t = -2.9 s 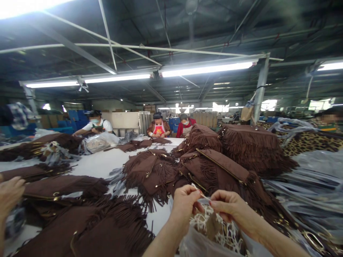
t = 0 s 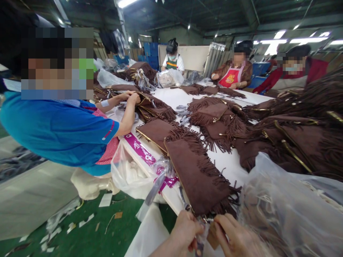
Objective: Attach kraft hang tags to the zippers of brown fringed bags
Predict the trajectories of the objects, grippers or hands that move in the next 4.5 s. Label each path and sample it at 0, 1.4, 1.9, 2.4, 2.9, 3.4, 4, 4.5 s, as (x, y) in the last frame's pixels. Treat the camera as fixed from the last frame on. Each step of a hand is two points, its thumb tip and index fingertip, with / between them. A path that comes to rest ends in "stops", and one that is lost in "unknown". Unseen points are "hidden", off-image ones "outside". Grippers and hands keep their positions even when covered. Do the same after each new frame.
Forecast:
kraft hang tag with white string: (213, 236) hidden hidden hidden hidden hidden hidden (208, 246)
left hand: (202, 230)/(201, 232) (206, 226)/(205, 234) (205, 229)/(204, 236) (206, 228)/(208, 234) (203, 231)/(207, 236) (202, 228)/(206, 235) (202, 233)/(203, 223) (204, 227)/(203, 238)

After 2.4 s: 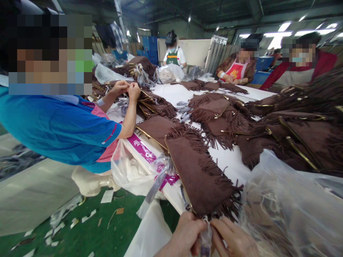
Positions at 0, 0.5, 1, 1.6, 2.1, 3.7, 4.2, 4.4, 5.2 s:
left hand: (208, 226)/(210, 232) (205, 229)/(208, 234) (204, 226)/(208, 232) (204, 232)/(205, 221) (206, 226)/(205, 236) (201, 225)/(202, 239) (200, 222)/(200, 240) (200, 222)/(197, 242) (199, 240)/(196, 248)
right hand: (214, 231)/(210, 229) (211, 222)/(209, 227) (208, 223)/(206, 231) (210, 222)/(209, 226) (211, 229)/(211, 235) (202, 220)/(203, 229) (201, 219)/(202, 228) stops

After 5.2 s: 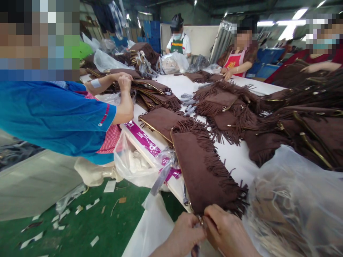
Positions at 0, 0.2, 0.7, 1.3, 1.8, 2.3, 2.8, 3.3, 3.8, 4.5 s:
kraft hang tag with white string: hidden hidden hidden (202, 227) (201, 225) (199, 226) (185, 225) (186, 221) (187, 217) (186, 216)
left hand: (206, 232)/(204, 240) (205, 233)/(205, 239) (203, 236)/(203, 239) (188, 211)/(186, 219) (198, 219)/(196, 218) (197, 220)/(192, 220) (185, 248)/(188, 246) (193, 256)/(192, 241) (192, 242)/(188, 244) (187, 235)/(182, 238)
right hand: (209, 216)/(207, 223) (209, 218)/(206, 226) (209, 225)/(202, 228) (203, 211)/(198, 215) (198, 210)/(195, 213) (197, 212)/(193, 216) (195, 233)/(195, 241) (192, 234)/(195, 245) (192, 237)/(194, 249) (192, 220)/(193, 218)

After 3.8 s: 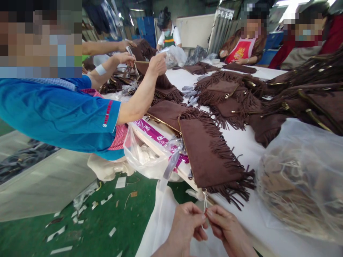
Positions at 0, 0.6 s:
left hand: (206, 214)/(203, 217) (202, 207)/(197, 211)
right hand: (206, 210)/(209, 221) (204, 198)/(205, 197)

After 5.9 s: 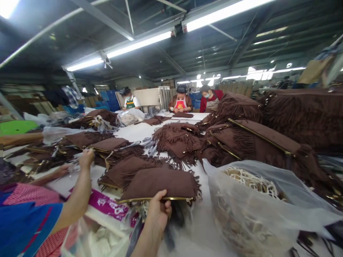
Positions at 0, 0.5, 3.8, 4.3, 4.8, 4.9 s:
brown fringed bag: (161, 185) (158, 201) (172, 182) stops
kraft hang tag with white string: hidden hidden hidden (234, 170) (257, 163) (259, 163)
left hand: (166, 191)/(161, 195) (155, 206)/(149, 215) unknown

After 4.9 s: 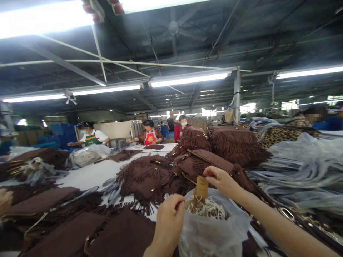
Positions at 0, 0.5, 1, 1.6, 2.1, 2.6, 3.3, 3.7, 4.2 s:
brown fringed bag: (124, 236) (124, 236) (124, 236) (124, 236) (124, 236) outside outside outside outside
kraft hang tag with white string: (202, 188) (204, 190) (196, 188) (168, 189) outside hidden hidden hidden hidden
left hand: (181, 203)/(187, 205) (202, 197)/(200, 194) (197, 188)/(193, 190) (169, 191)/(164, 194) outside outside outside outside outside
right hand: (208, 178)/(205, 178) (210, 182)/(207, 179) (211, 183)/(208, 188) (205, 209)/(202, 207) outside unknown

